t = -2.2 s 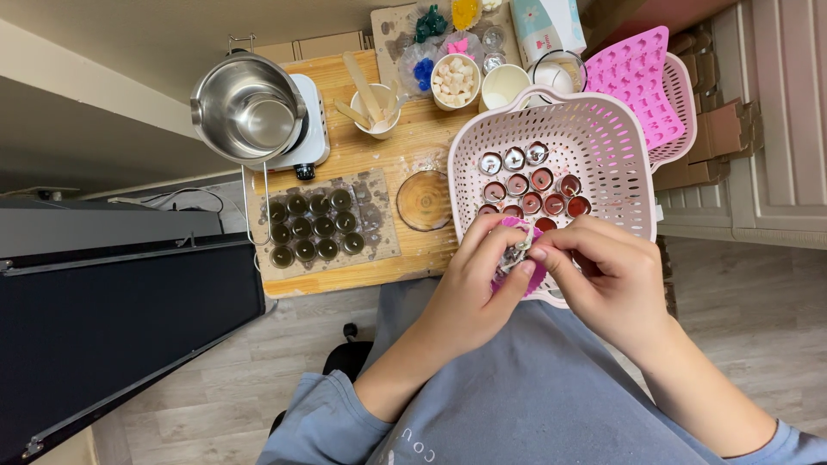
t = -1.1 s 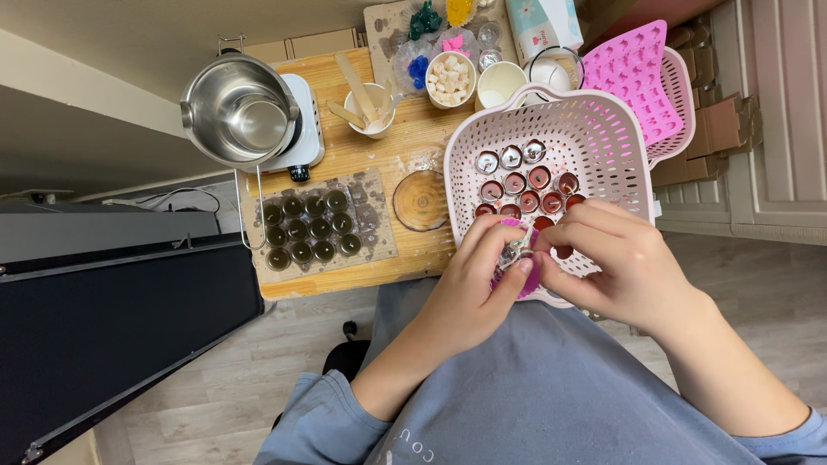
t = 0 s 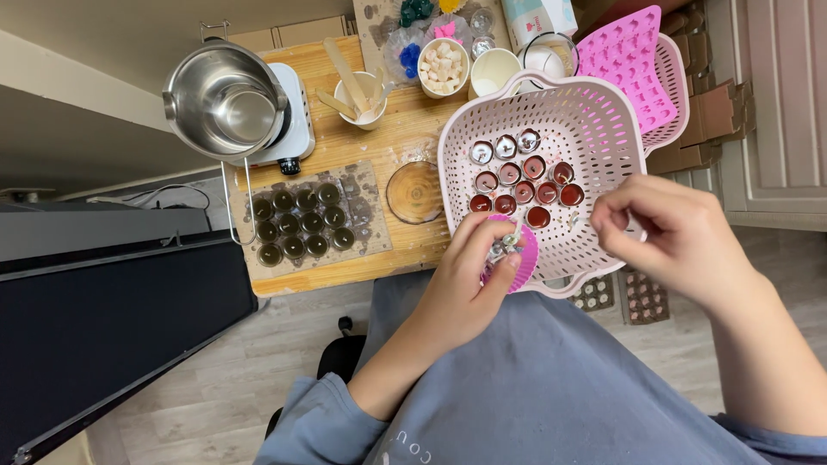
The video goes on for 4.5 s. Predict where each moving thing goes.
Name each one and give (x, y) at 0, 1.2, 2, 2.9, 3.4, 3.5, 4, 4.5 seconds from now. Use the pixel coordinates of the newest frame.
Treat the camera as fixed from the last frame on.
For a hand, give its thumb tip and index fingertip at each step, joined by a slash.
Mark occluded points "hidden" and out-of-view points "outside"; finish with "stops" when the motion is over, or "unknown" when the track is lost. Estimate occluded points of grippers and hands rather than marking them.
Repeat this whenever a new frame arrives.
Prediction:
pink silicone cup of wicks: (509, 253) (495, 280) (511, 269) (538, 253) (549, 261) stops
short white candle wick: (576, 217) hidden hidden hidden (603, 208) (603, 208) hidden hidden
left hand: (515, 255)/(513, 232) (499, 286)/(496, 259) (516, 273)/(513, 248) (551, 268)/(543, 219) (549, 273)/(550, 221) (541, 271)/(554, 223) (540, 263)/(551, 229) (534, 278)/(557, 229)
right hand: (602, 230)/(602, 220) (600, 225)/(610, 223) (597, 222)/(595, 211) (543, 259)/(550, 252) (561, 279)/(562, 261) (568, 285)/(566, 263) (580, 248)/(574, 226) (576, 264)/(569, 249)

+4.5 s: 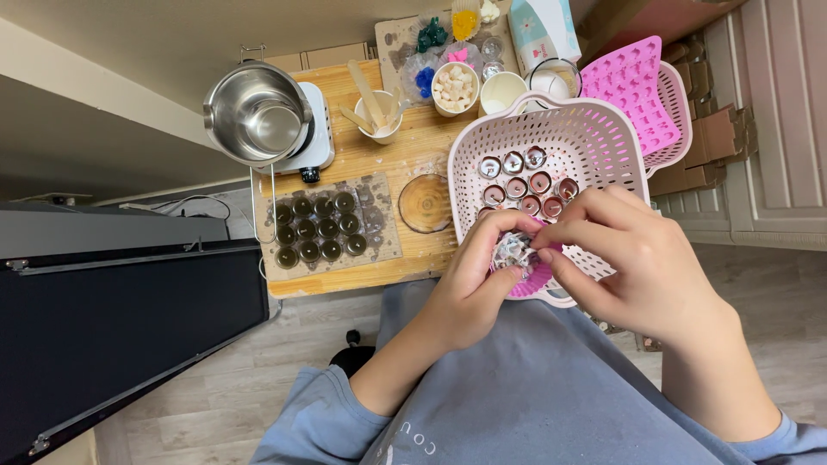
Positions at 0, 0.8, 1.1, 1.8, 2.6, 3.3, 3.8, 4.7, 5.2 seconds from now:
pink silicone cup of wicks: (525, 258) (527, 258) (520, 254) (515, 247) (514, 251) (519, 248) (511, 239) (516, 243) (522, 249)
left hand: (515, 272)/(534, 226) (523, 252)/(529, 235) (518, 241)/(516, 233) (504, 223)/(505, 227) (512, 249)/(518, 229) (505, 242)/(513, 226) (508, 248)/(510, 225) (525, 247)/(519, 233) (514, 260)/(516, 243)
right hand: (552, 256)/(544, 242) (535, 257)/(538, 239) (534, 254)/(533, 236) (520, 248)/(529, 237) (525, 234)/(530, 230) (524, 238)/(534, 229) (523, 242)/(528, 231) (526, 243)/(530, 230) (546, 229)/(539, 223)

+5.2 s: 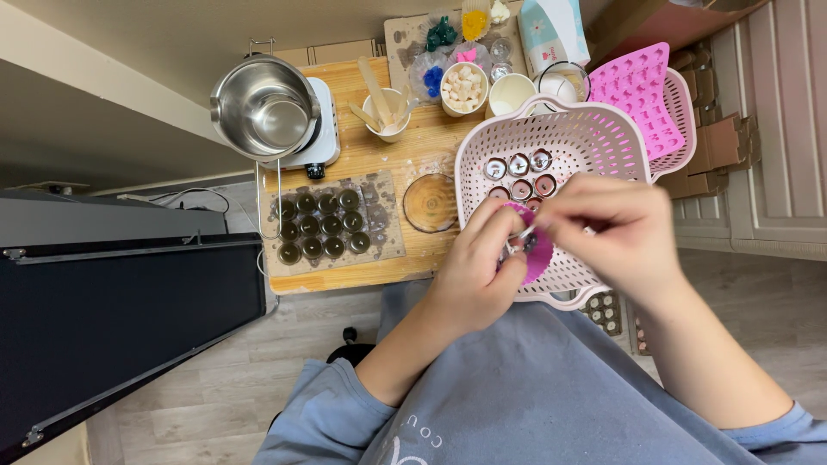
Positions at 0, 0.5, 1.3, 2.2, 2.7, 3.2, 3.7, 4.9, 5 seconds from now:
pink silicone cup of wicks: (523, 244) (499, 232) (449, 254) stops
short white candle wick: (527, 232) (554, 221) (509, 239) (507, 244) (502, 248) hidden hidden (496, 248) (496, 248)
left hand: (515, 255)/(518, 239) (502, 242)/(493, 222) (455, 259)/(446, 248) stops
right hand: (548, 225)/(541, 219) (575, 223)/(575, 216) (517, 244)/(519, 239) (520, 254)/(523, 248) (515, 257)/(521, 252) (513, 260)/(518, 255) (514, 261)/(521, 257) (507, 252)/(506, 243) (511, 248)/(517, 241)

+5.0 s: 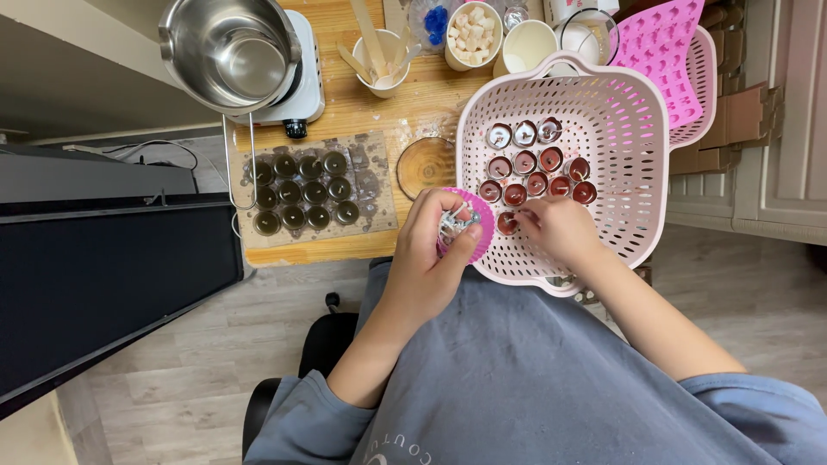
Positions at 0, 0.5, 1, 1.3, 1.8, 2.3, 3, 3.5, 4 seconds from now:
pink silicone cup of wicks: (464, 226) (464, 225) (490, 222) (531, 230) (575, 238) (616, 230) (617, 232) (620, 233) (621, 241)
left hand: (474, 228)/(461, 215) (476, 227)/(463, 214) (523, 260)/(495, 205) (549, 265)/(535, 210) (581, 267)/(584, 215) (609, 248)/(615, 211) (621, 235)/(617, 221) (621, 230)/(615, 221) (629, 240)/(619, 230)
right hand: (518, 219)/(524, 212) (502, 231)/(527, 221) (545, 208)/(552, 198) (587, 218)/(588, 202) (580, 254)/(587, 240) (625, 235)/(626, 225) (633, 233)/(627, 226) (632, 238)/(635, 236) (638, 241)/(636, 245)

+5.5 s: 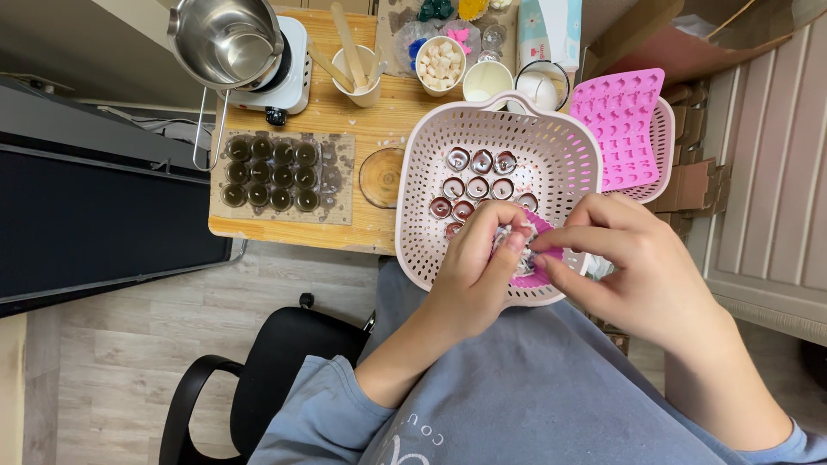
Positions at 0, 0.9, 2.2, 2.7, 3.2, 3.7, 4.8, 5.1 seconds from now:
pink silicone cup of wicks: (529, 251) (527, 246) (516, 247) (467, 233) (435, 247) (434, 247) (436, 241) (439, 232)
short white candle wick: hidden hidden (519, 230) (527, 214) (491, 236) (487, 237) (474, 225) (474, 225)
left hand: (519, 235)/(523, 229) (496, 249)/(526, 214) (518, 252)/(519, 220) (477, 242)/(465, 216) (442, 253)/(431, 227) (441, 253)/(429, 226) (474, 270)/(430, 214) (464, 247)/(431, 198)
right hand: (551, 268)/(542, 244) (546, 276)/(539, 251) (551, 243)/(551, 229) (560, 224)/(555, 221) (509, 246)/(510, 241) (505, 249)/(510, 248) (500, 245)/(506, 238) (496, 224)/(490, 220)

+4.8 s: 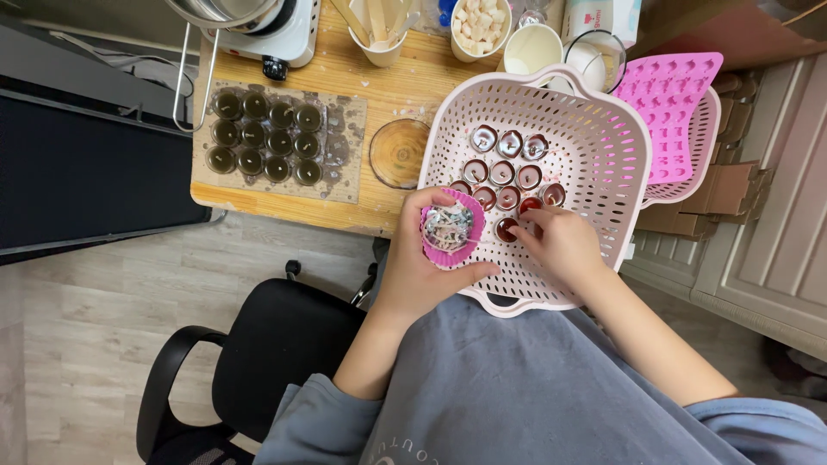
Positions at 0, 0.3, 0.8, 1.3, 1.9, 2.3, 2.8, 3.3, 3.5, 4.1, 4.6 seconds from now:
pink silicone cup of wicks: (451, 229) (456, 219) (432, 196) (407, 165) (417, 157) (415, 154) (414, 139) (435, 102) stops
pink silicone mold tray: (667, 114) (667, 114) (667, 114) (667, 114) (667, 114) (667, 114) (667, 114) (667, 114) (720, 61) (692, 41) (751, 12)
left hand: (493, 267)/(449, 201) (485, 241)/(453, 182) (451, 215)/(411, 156) (402, 179)/(387, 129) (400, 168)/(409, 121) (401, 163)/(406, 119) (411, 158)/(400, 110) (606, 201)/(617, 133) (659, 218)/(679, 153) (637, 148)/(630, 89) (609, 127)/(593, 77)
right hand: (515, 230)/(522, 222) (518, 211)/(510, 204) (457, 194)/(449, 187) (422, 158)/(425, 155) (427, 146)/(429, 143) (429, 144)/(429, 143) (572, 184)/(584, 171) (709, 141)/(714, 129) (688, 108)/(681, 105) (655, 77)/(649, 82) (711, 76)/(720, 49)

